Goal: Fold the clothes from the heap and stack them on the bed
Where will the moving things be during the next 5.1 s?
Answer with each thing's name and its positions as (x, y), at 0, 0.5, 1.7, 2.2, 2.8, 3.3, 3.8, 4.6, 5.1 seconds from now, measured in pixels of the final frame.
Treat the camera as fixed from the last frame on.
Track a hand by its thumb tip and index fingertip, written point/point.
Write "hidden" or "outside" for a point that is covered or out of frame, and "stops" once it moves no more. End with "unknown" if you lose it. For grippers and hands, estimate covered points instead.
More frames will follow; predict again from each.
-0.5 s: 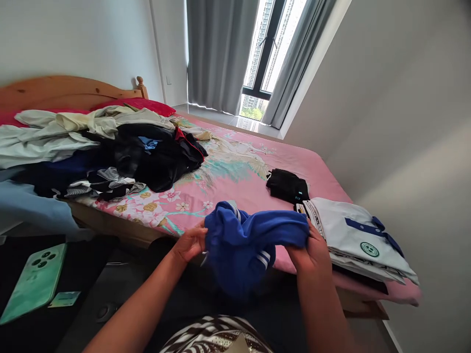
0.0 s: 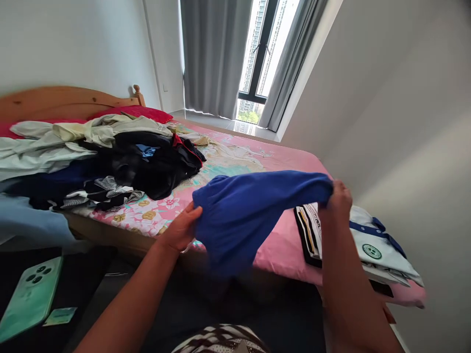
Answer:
blue shorts with white stripes: (243, 211) (238, 235) (239, 238) (248, 218) (269, 169) (242, 231) (240, 228) (242, 227) (244, 228)
left hand: (204, 209)/(211, 202) (258, 259)/(261, 250) (213, 248)/(215, 239) unknown

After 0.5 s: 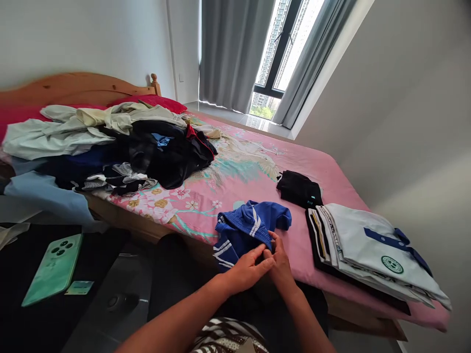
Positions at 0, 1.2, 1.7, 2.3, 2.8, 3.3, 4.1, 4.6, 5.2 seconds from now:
blue shorts with white stripes: (249, 229) (249, 233) (263, 213) (296, 163) (252, 226) (250, 222) (252, 222) (254, 223) (253, 219)
left hand: (270, 256)/(273, 247) (223, 240)/(225, 231) unknown
right hand: (266, 249)/(268, 232) (270, 237)/(264, 227) unknown

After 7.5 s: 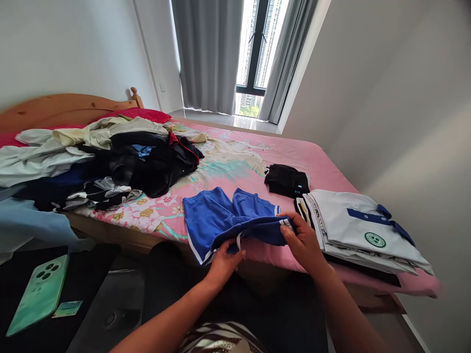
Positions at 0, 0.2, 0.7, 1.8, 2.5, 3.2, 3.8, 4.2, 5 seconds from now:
blue shorts with white stripes: (232, 221) (234, 221) (232, 220) (231, 220) (241, 215) (245, 208) (249, 188) (239, 226) (219, 159)
left hand: (245, 248)/(241, 242) (242, 244)/(244, 246) (239, 249)/(234, 251) (235, 242)/(233, 258) (221, 227)/(216, 229) (195, 206)/(199, 199) (185, 174)/(183, 164) (149, 154)/(146, 132) (187, 180)/(192, 177)
right hand: (282, 225)/(278, 218) (287, 227)/(282, 221) (283, 232)/(278, 226) (281, 235)/(276, 229) (292, 227)/(292, 218) (302, 209)/(301, 195) (331, 180)/(334, 161) (386, 164)/(389, 137) (284, 171)/(279, 165)

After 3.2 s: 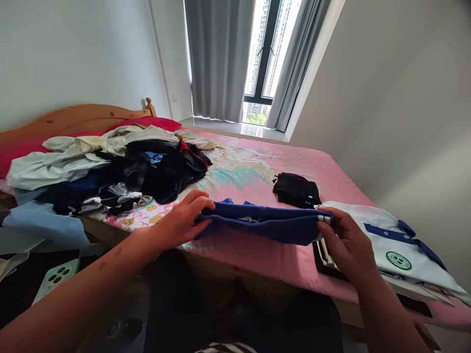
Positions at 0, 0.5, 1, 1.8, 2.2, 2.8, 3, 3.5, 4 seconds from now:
blue shorts with white stripes: (259, 221) (267, 203) (263, 247) (232, 169) (230, 225) (230, 219) (233, 216) (233, 203) (231, 200)
left hand: (208, 217)/(213, 209) (204, 187)/(200, 175) (173, 169)/(169, 145) (201, 190)/(205, 186) (206, 269)/(218, 268) (213, 262)/(222, 260) (218, 250)/(227, 252) (239, 224)/(248, 225) (237, 221)/(248, 215)
right hand: (320, 224)/(318, 209) (356, 198)/(359, 177) (429, 187)/(428, 157) (298, 183)/(293, 176) (289, 248)/(290, 239) (280, 240)/(279, 242) (277, 234)/(279, 233) (255, 230)/(252, 218) (257, 221)/(251, 211)

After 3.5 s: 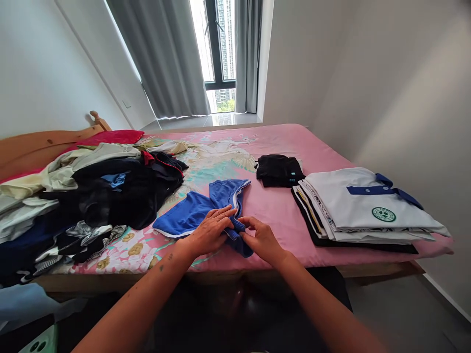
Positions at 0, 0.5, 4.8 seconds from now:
left hand: (224, 232)/(233, 230) (221, 230)/(230, 220) (147, 211)/(153, 206)
right hand: (243, 233)/(236, 221) (241, 225)/(232, 215) (298, 157)/(283, 148)

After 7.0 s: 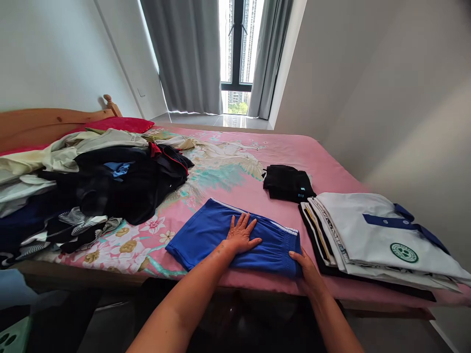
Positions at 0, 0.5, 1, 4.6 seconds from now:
blue shorts with white stripes: (232, 240) (218, 240) (202, 241) (211, 269)
left hand: (262, 241)/(257, 220) (228, 229)/(234, 222) (205, 250)/(215, 246) (168, 246)/(191, 242)
right hand: (290, 251)/(286, 240) (256, 226)/(264, 214) (220, 218)/(227, 214) (236, 221)/(236, 221)

